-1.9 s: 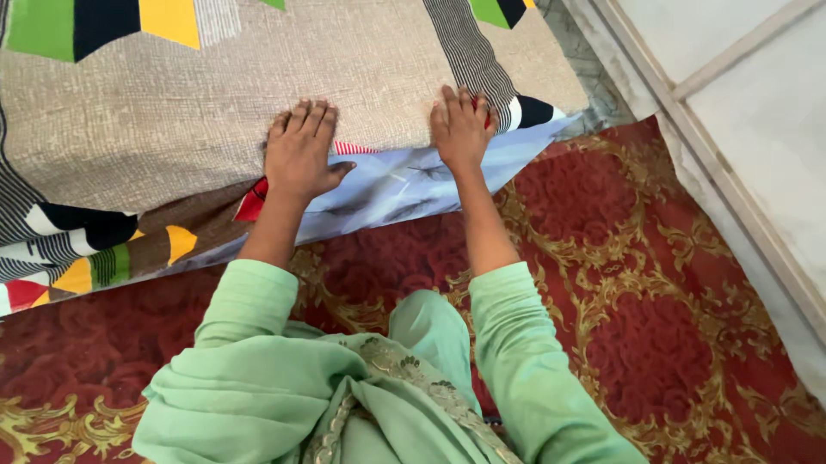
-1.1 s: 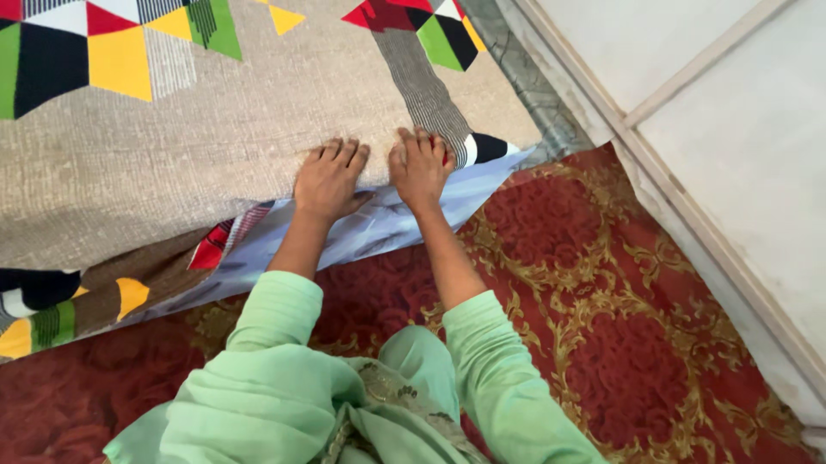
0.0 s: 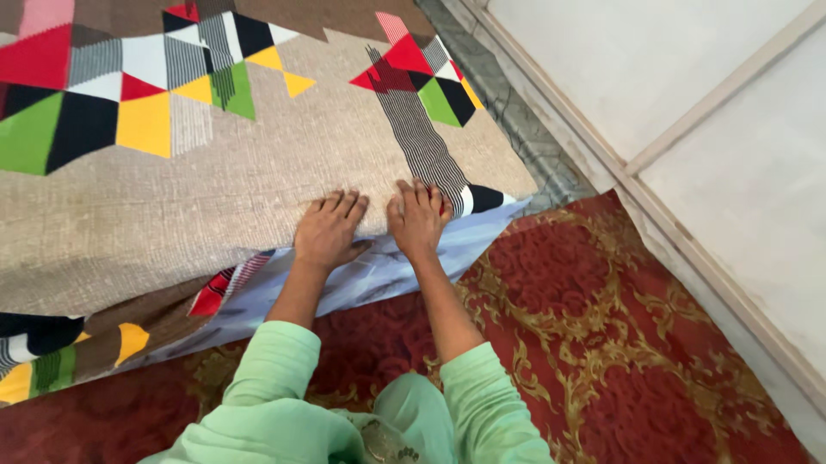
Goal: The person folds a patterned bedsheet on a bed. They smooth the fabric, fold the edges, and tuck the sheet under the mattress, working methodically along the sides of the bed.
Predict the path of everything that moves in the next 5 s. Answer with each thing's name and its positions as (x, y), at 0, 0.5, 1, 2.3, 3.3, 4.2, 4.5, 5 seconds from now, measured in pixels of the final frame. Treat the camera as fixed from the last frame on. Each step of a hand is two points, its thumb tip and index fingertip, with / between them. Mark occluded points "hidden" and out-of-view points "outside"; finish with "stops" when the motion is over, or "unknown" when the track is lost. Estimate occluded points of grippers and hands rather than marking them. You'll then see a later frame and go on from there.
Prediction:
patterned bedsheet: (252, 161) (252, 161) (252, 161) (252, 161) (252, 161) (172, 205) (164, 211) (144, 202)
left hand: (369, 246)/(363, 197) (369, 251)/(364, 201) (370, 247)/(365, 197) (372, 256)/(368, 204) (378, 259)/(373, 208) (347, 246)/(353, 198) (301, 264)/(306, 240) (273, 261)/(267, 237)
right hand: (394, 200)/(401, 182) (394, 204)/(401, 186) (396, 200)/(402, 183) (401, 210)/(407, 190) (407, 210)/(412, 191) (382, 197)/(388, 182) (331, 204)/(334, 181) (291, 223)/(287, 196)

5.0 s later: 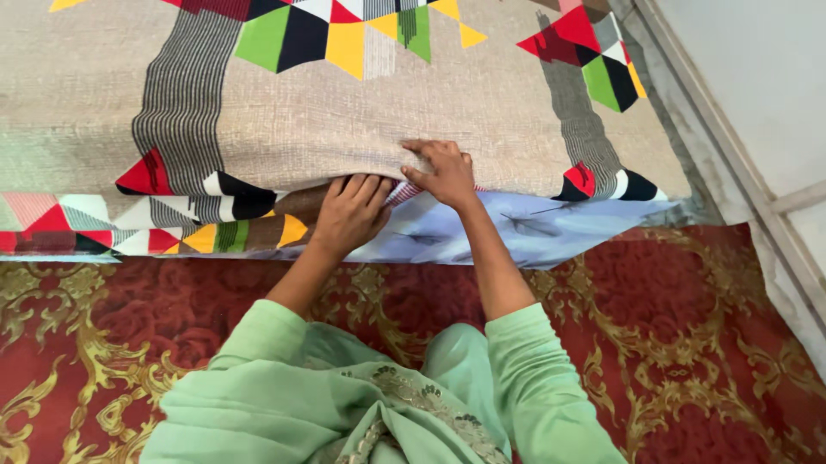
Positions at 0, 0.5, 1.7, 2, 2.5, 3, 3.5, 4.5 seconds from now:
patterned bedsheet: (336, 113) (331, 110) (333, 119) (330, 120) (318, 121) (309, 117) (302, 120) (346, 97)
left hand: (384, 203)/(386, 180) (383, 193)/(390, 178) (412, 211)/(388, 183) (375, 197)/(353, 184) (386, 221)/(365, 170) (367, 213)/(353, 177) (337, 204)/(336, 185) (311, 217)/(297, 197)
right hand: (403, 173)/(406, 147) (408, 148)/(413, 138) (390, 172)/(398, 140) (389, 179)/(401, 141) (368, 141)/(363, 130) (357, 166)/(354, 154) (364, 197)/(363, 181) (296, 192)/(277, 140)

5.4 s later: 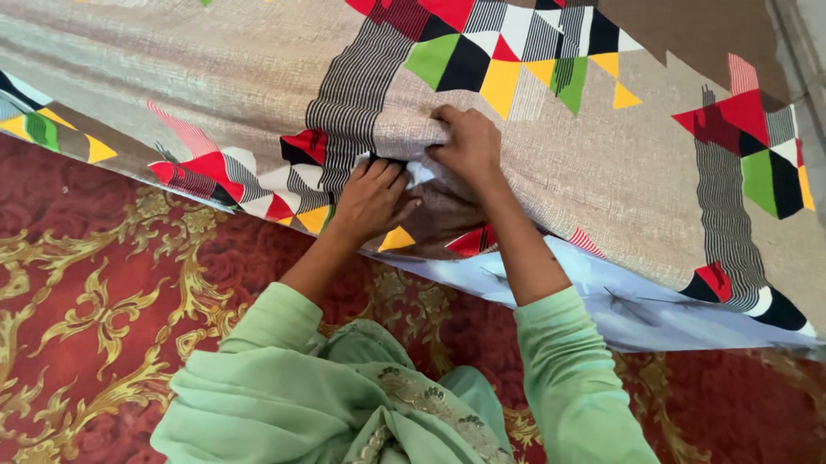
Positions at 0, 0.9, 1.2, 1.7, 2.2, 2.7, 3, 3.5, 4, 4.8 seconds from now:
patterned bedsheet: (452, 129) (468, 123) (450, 124) (462, 139) (465, 137) (448, 116) (450, 120) (459, 121) (477, 126) (500, 126)
left hand: (417, 202)/(406, 172) (426, 177)/(408, 141) (430, 185)/(414, 167) (429, 180)/(425, 155) (430, 209)/(421, 184) (396, 193)/(384, 161) (384, 174)/(385, 156) (385, 182)/(385, 145) (465, 249)/(494, 188) (567, 292)/(604, 240)
right hand: (430, 151)/(434, 118) (441, 159)/(436, 116) (446, 143)/(443, 104) (441, 158)/(441, 118) (432, 159)/(435, 116) (416, 188)/(424, 146) (410, 204)/(424, 166) (503, 225)/(508, 220) (596, 216)/(634, 195) (679, 265)/(712, 260)

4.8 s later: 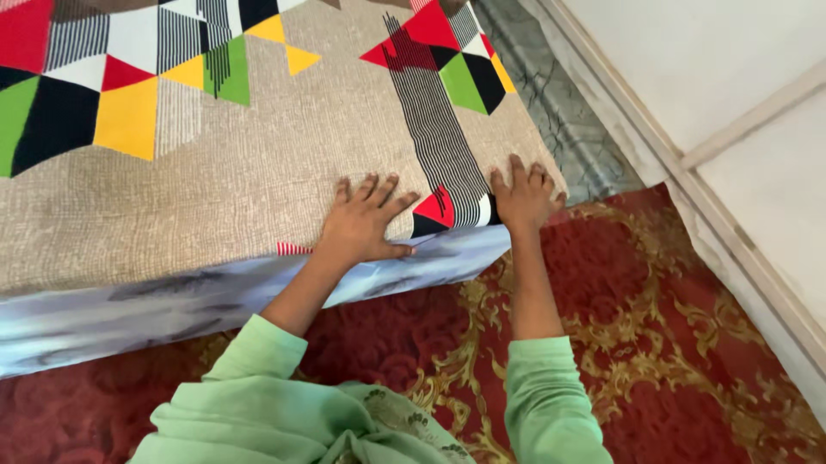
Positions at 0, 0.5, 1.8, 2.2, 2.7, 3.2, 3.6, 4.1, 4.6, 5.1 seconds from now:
patterned bedsheet: (258, 135) (216, 128) (191, 121) (280, 144) (208, 156) (152, 136) (136, 129) (105, 122) (131, 131) (134, 141)
left hand: (409, 256)/(415, 192) (406, 234)/(411, 186) (236, 209)/(216, 193) (288, 214)/(273, 187) (52, 226)/(26, 215) (36, 260)/(20, 248) (75, 258)/(55, 248) (16, 254)/(1, 256) (57, 259)/(13, 244) (86, 257)/(65, 248)
right hand: (495, 176)/(516, 158) (493, 170)/(513, 155) (220, 185)/(206, 151) (282, 156)/(275, 138) (143, 161)/(128, 132) (78, 223)/(58, 193) (92, 219)/(71, 190) (72, 237)/(34, 179) (86, 238)/(29, 164) (64, 180)/(55, 153)

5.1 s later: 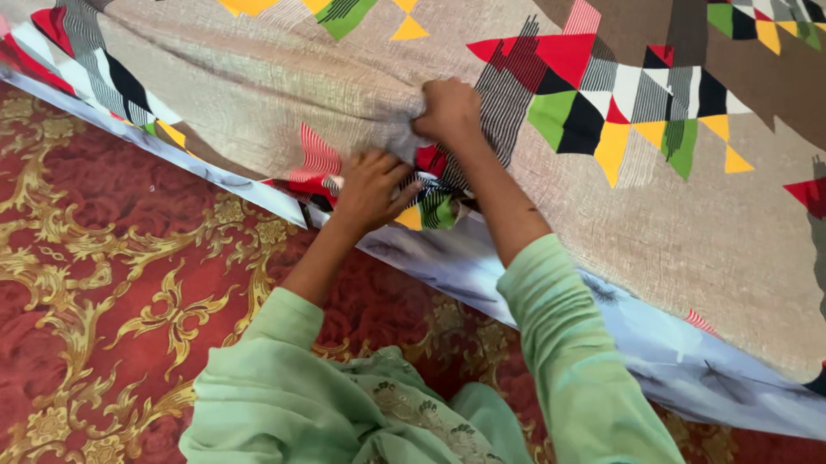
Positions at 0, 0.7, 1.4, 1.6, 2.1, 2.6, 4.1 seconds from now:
patterned bedsheet: (497, 129) (516, 144) (522, 137) (519, 130) (511, 131) (516, 134) (523, 147)
left hand: (415, 187)/(403, 172) (419, 171)/(406, 142) (414, 183)/(403, 163) (406, 179)/(395, 156) (357, 131)/(356, 135) (342, 147)/(333, 160) (461, 161)/(450, 125)
right hand: (423, 125)/(430, 105) (388, 159)/(401, 101) (430, 197)/(440, 129) (433, 181)/(438, 141) (434, 189)/(443, 151) (433, 195)/(428, 168) (492, 199)/(514, 163)

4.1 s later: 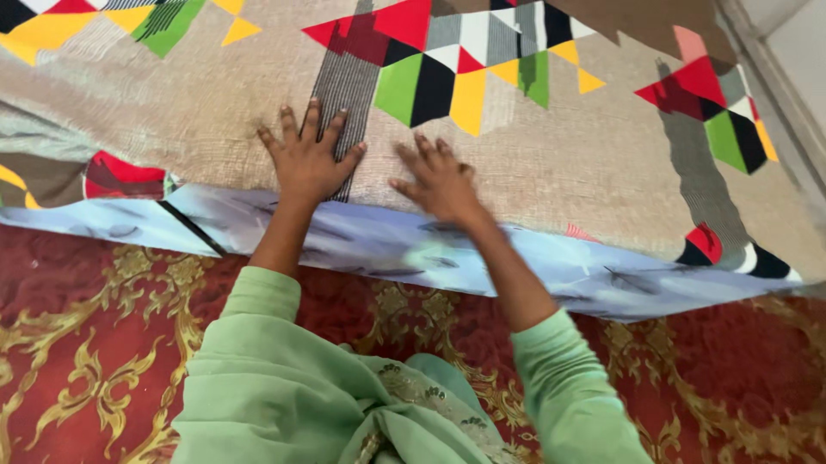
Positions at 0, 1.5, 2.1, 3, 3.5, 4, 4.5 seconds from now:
patterned bedsheet: (426, 116) (442, 86) (464, 121) (385, 55) (385, 55) (373, 108) (339, 105)
left hand: (361, 146)/(341, 113) (396, 181)/(390, 157) (379, 210)/(394, 174) (296, 195)/(269, 168) (281, 192)/(273, 167) (306, 135)/(291, 123) (245, 114)/(250, 106)
right hand: (404, 174)/(414, 134) (475, 168)/(488, 150) (478, 167)/(481, 149) (315, 205)/(315, 171) (308, 198)/(310, 163) (362, 157)/(360, 128) (334, 133)/(339, 114)

